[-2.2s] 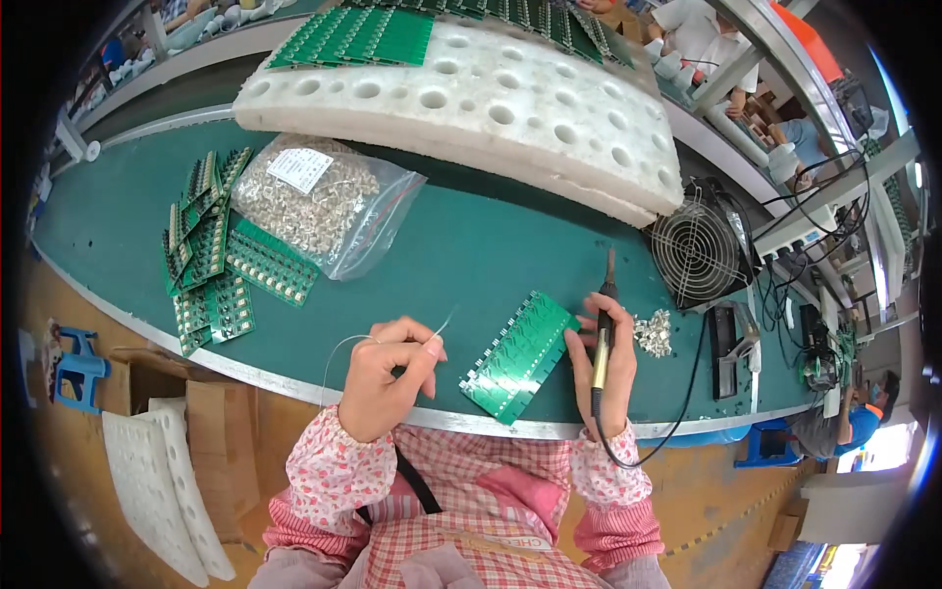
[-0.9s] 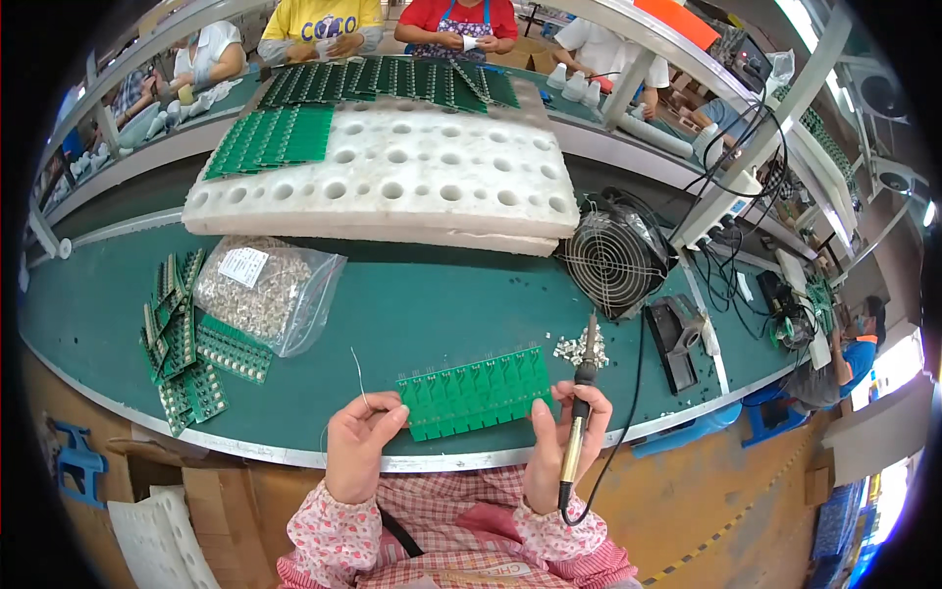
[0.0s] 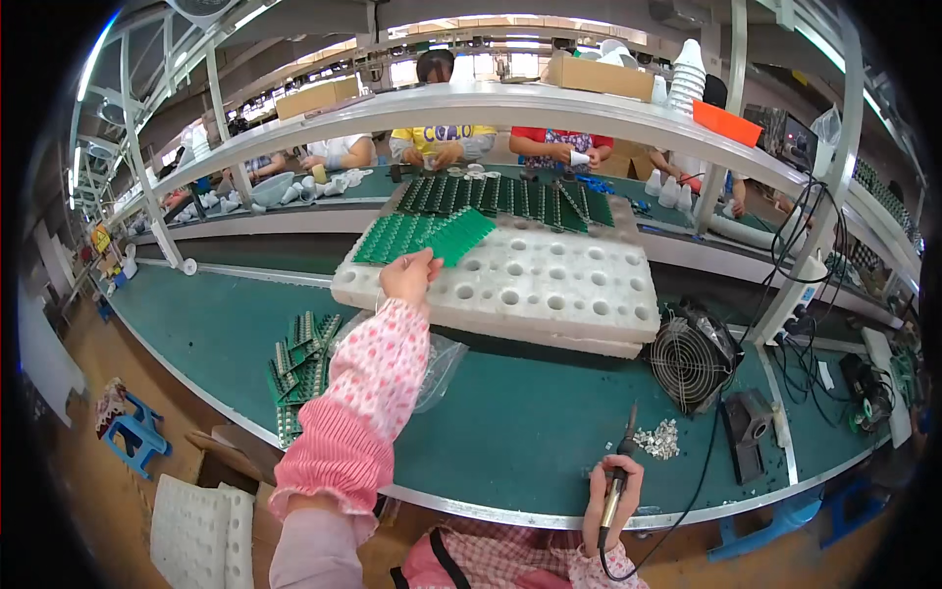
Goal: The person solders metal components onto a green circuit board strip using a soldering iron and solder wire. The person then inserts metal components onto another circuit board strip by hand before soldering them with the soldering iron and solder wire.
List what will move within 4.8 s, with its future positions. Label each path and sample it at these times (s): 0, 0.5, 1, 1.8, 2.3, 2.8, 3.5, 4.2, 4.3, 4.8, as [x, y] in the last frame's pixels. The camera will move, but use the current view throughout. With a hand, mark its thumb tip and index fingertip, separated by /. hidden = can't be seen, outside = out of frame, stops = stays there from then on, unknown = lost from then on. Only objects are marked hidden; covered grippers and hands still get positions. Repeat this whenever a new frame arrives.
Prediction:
green circuit board strip: [319, 337] [319, 337] [325, 334] [295, 333] [275, 309] [546, 413] [543, 430] [542, 437] [540, 440] [540, 454]
soldering iron: [618, 477] [613, 481] [617, 488] [776, 475] [772, 443] stops
left hand: [430, 251]/[430, 257] [440, 256]/[437, 260] [319, 320]/[325, 332] [299, 315]/[289, 315] [279, 308]/[274, 298] [551, 422]/[553, 395] [552, 420]/[556, 397] [561, 426]/[558, 404] [559, 427]/[557, 407] [564, 437]/[558, 422]
right hand: [601, 471]/[613, 461] [595, 476]/[605, 466] [605, 486]/[611, 477] [781, 466]/[776, 466] [752, 455]/[744, 449] [610, 453]/[615, 447] [583, 405]/[579, 404] [579, 405]/[578, 407] [578, 406]/[577, 409] [579, 416]/[581, 419]

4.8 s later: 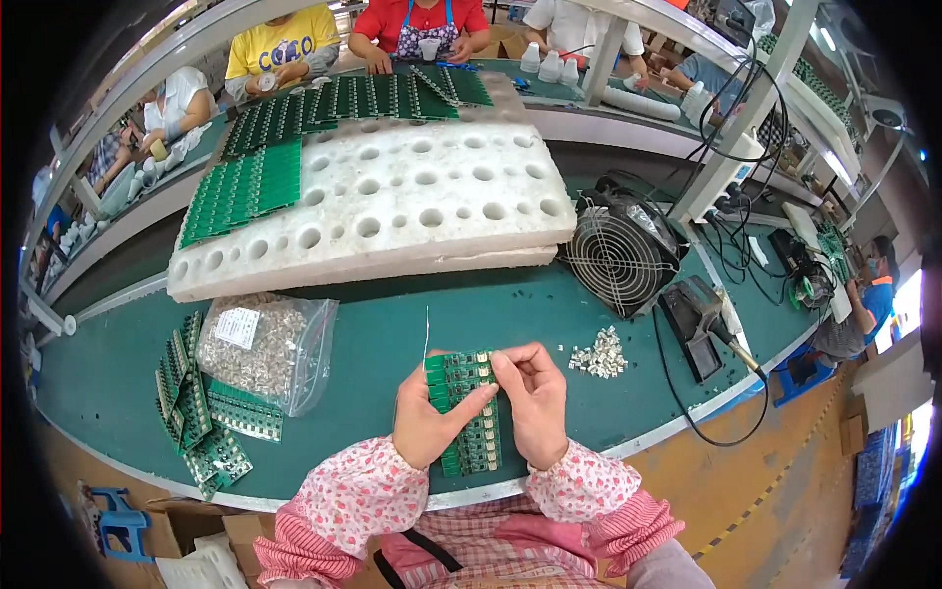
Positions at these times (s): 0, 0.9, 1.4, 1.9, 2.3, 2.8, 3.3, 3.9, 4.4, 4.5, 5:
left hand: [487, 390]/[472, 372] [476, 370]/[468, 355] [477, 370]/[475, 357] [484, 380]/[477, 360] [484, 382]/[475, 358] [483, 383]/[474, 359] [491, 389]/[477, 368] [491, 387]/[480, 364] [487, 385]/[483, 364] [490, 387]/[484, 365] [493, 392]/[484, 366]
right hand: [497, 360]/[500, 361] [565, 364]/[565, 354] [537, 382]/[537, 368] [519, 380]/[519, 374] [500, 356]/[496, 359] [499, 359]/[496, 364] [500, 366]/[504, 364] [583, 365]/[583, 353] [580, 361]/[582, 350] [575, 366]/[576, 356] [507, 374]/[506, 372]

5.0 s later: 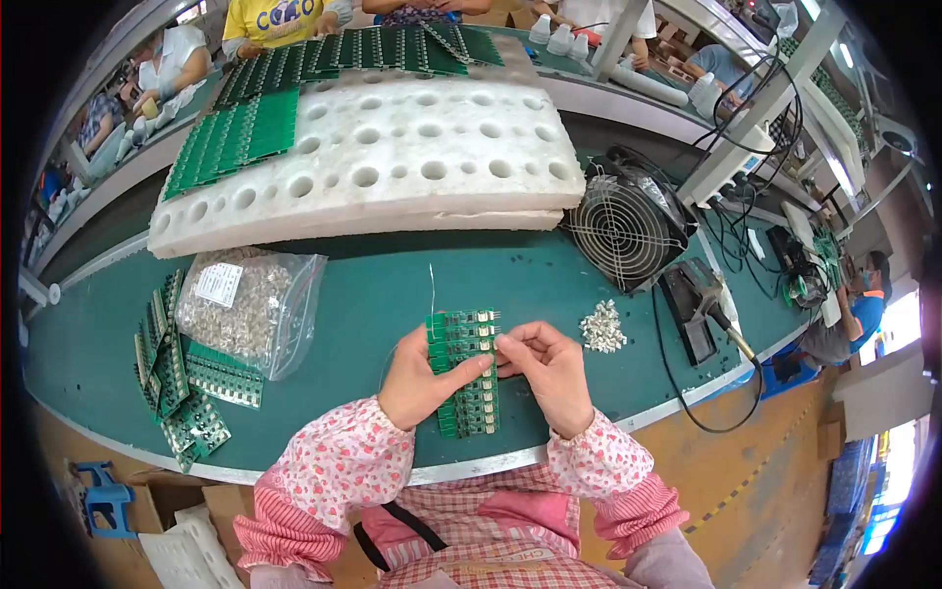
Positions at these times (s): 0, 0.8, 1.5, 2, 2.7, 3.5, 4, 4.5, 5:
right hand: [503, 341]/[501, 340] [523, 340]/[532, 329] [586, 344]/[586, 330] [566, 350]/[574, 343] [529, 356]/[528, 348] [501, 353]/[508, 350] [576, 358]/[582, 345] [559, 352]/[566, 345] [504, 357]/[505, 360]

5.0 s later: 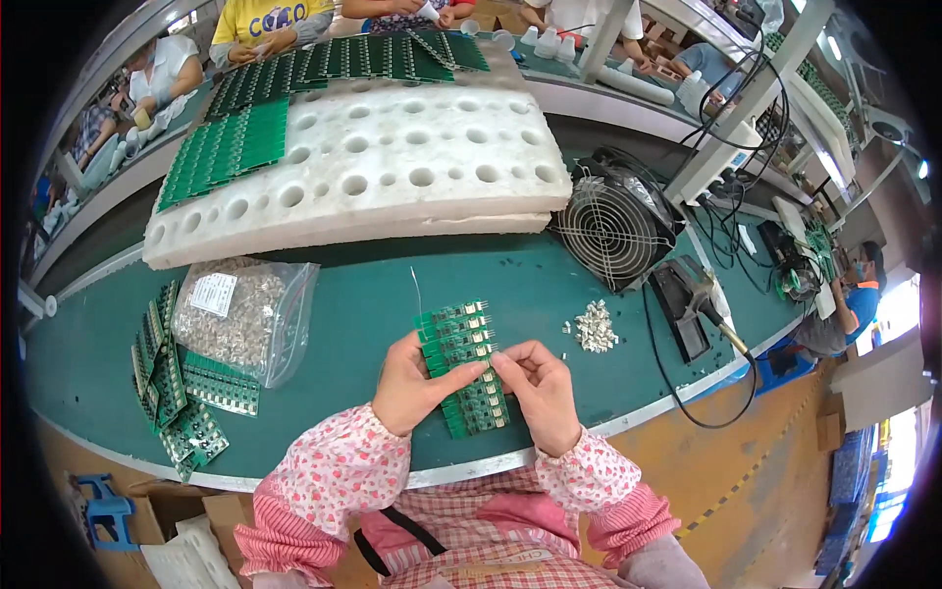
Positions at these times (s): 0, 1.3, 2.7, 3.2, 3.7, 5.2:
green circuit board strip: [464, 370] [467, 375] [467, 376] [455, 367] [448, 357] hidden
solder wire: [418, 292] [429, 293] [442, 297] [428, 286] [420, 283] hidden
left hand: [479, 368]/[471, 334] [483, 373]/[477, 334] [489, 385]/[488, 355] [476, 365]/[474, 340] [467, 353]/[463, 330] unknown
right hand: [496, 359]/[497, 362] [502, 365]/[505, 367] [503, 368]/[507, 371] [576, 347]/[583, 335] [547, 363]/[551, 355] [498, 361]/[494, 363]

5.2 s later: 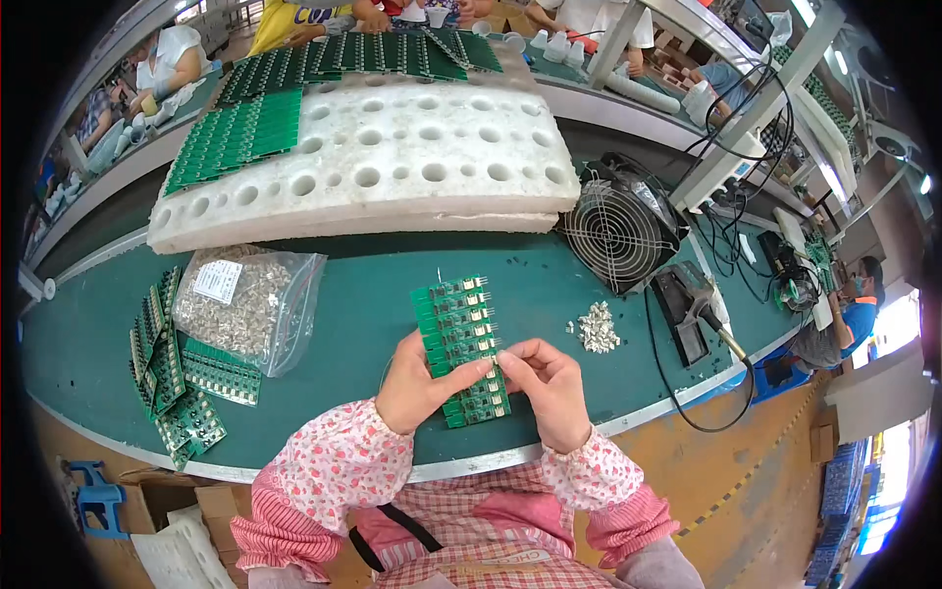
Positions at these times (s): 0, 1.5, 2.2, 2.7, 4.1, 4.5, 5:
green circuit board strip: hidden [465, 354] [450, 346] [451, 345] [452, 348] [456, 337] [452, 339]
solder wire: hidden [444, 279] [426, 272] [427, 272] [430, 272] [430, 270] hidden
right hand: [503, 357]/[498, 359] [505, 360]/[509, 356] [576, 332]/[582, 328] [548, 360]/[552, 354] [499, 361]/[503, 361] [581, 329]/[588, 311] [544, 355]/[544, 346]

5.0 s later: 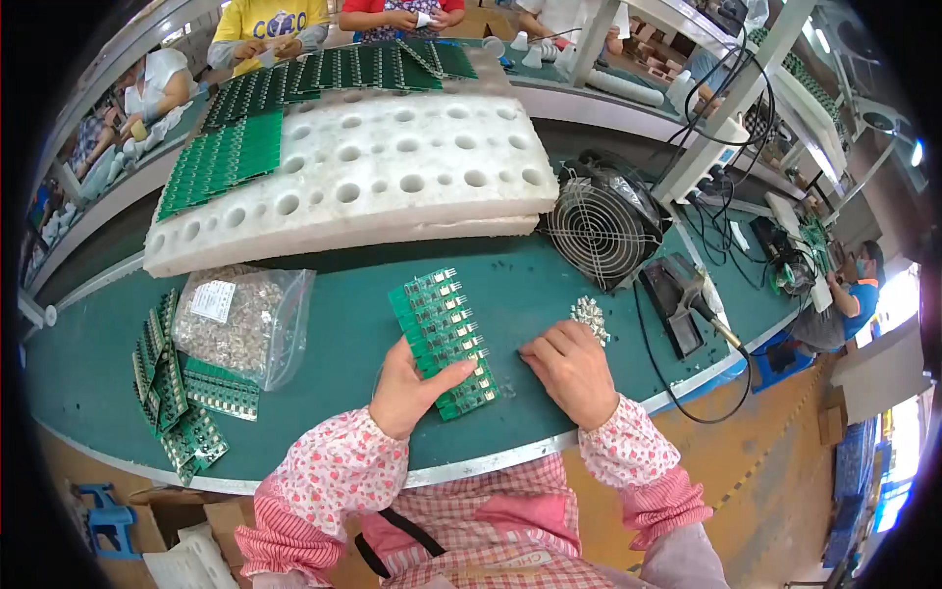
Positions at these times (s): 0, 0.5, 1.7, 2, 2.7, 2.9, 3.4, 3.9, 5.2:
right hand: [535, 355]/[534, 347] [526, 359]/[531, 353] [495, 366]/[498, 366] [506, 361]/[512, 351] [547, 349]/[547, 335] [567, 340]/[565, 326] [569, 337]/[572, 326] [505, 368]/[499, 370] [579, 342]/[584, 334]

